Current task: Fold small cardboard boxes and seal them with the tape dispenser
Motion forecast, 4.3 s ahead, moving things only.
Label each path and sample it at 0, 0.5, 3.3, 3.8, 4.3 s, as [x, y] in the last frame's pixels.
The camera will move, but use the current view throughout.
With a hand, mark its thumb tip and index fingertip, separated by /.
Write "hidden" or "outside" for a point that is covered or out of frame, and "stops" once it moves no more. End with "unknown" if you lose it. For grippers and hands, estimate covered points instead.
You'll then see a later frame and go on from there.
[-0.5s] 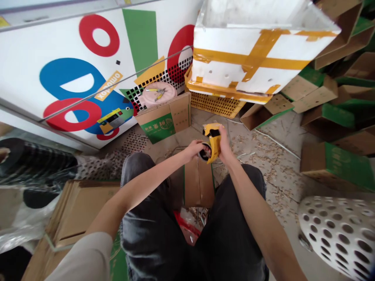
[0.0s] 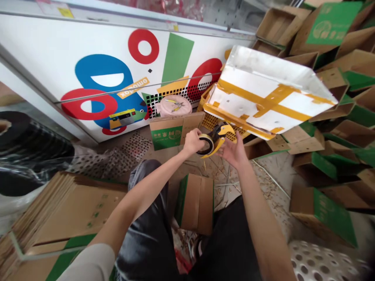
yellow tape dispenser: [214, 140] [201, 127] [226, 166] [230, 167] [236, 167]
left hand: [202, 141]/[202, 138] [191, 132]/[189, 128] [215, 167]/[216, 167] [228, 170]/[225, 168] [228, 170]/[229, 166]
right hand: [233, 133]/[212, 138] [191, 179]/[194, 176] unknown

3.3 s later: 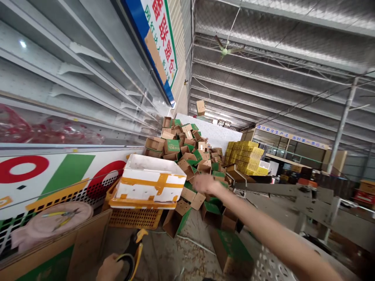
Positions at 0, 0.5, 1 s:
yellow tape dispenser: [134, 251] [134, 247] [137, 242]
left hand: [121, 264]/[121, 263] [133, 253]/[130, 253] [132, 252]/[132, 248]

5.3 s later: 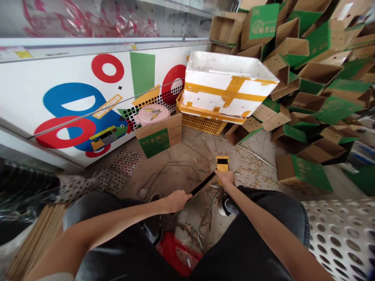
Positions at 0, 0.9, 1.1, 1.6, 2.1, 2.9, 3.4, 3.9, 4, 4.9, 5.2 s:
yellow tape dispenser: hidden [213, 193] [219, 192] [215, 194] [204, 190] [204, 187] [204, 186] [195, 186] [193, 186] [208, 165] [206, 167]
small brown and green cardboard box: [201, 189] [187, 191] [189, 190] [188, 191] [185, 193] stops
left hand: [185, 201]/[189, 198] [168, 174]/[170, 174] [169, 176]/[171, 175] [172, 182]/[174, 172] [185, 198]/[180, 198] [183, 203]/[176, 205] [183, 204]/[177, 205] [184, 203]/[177, 205] [185, 201]/[177, 203] [186, 187]/[190, 183] [186, 186]/[189, 180]

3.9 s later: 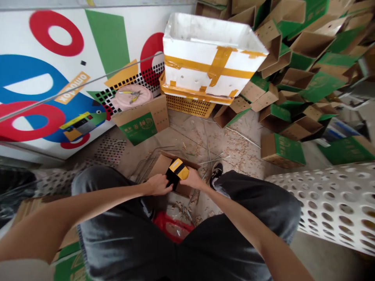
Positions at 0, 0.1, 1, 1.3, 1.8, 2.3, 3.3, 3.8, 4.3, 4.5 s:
yellow tape dispenser: [181, 167] [180, 167] [194, 146] [192, 148] [181, 160] [184, 162] [182, 162] [177, 165] [172, 167] [172, 167]
left hand: [172, 183]/[166, 185] [173, 181]/[166, 183] [174, 168]/[178, 165] [174, 167]/[177, 162] [177, 164]/[178, 160] [179, 160]/[178, 159] [166, 160]/[154, 161] [168, 161]/[162, 162] [163, 165]/[162, 160] [162, 162]/[162, 159]

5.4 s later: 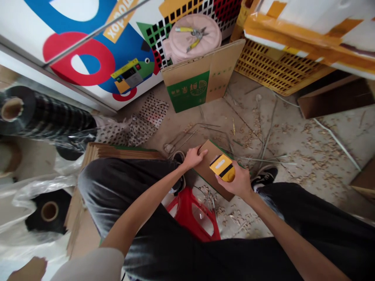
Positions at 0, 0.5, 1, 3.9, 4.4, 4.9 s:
left hand: [207, 151]/[205, 147] [205, 150]/[204, 146] [222, 156]/[215, 165] unknown
right hand: [216, 174]/[225, 165] [215, 174]/[224, 166] [217, 175]/[224, 166] [225, 181]/[231, 171] [224, 179]/[230, 170] [222, 177]/[229, 169]

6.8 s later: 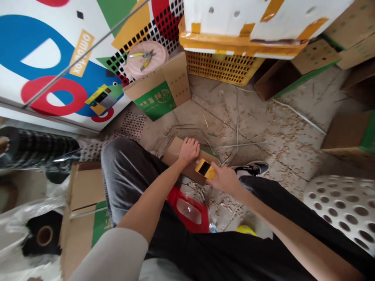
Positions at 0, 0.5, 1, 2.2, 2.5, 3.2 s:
yellow tape dispenser: [206, 169] [246, 196] [238, 188] [242, 139] [239, 111] [246, 115]
small brown and green cardboard box: [189, 161] [190, 161] [189, 161] [188, 162] [187, 162] [170, 140]
left hand: [199, 145]/[198, 146] [199, 145]/[197, 146] [199, 145]/[197, 147] [199, 147]/[198, 143] [208, 178]/[203, 161] [172, 133]/[166, 117]
right hand: [208, 179]/[213, 168] [246, 204]/[248, 189] [241, 195]/[245, 183] [230, 143]/[247, 134] [227, 113]/[247, 102] [231, 116]/[249, 112]

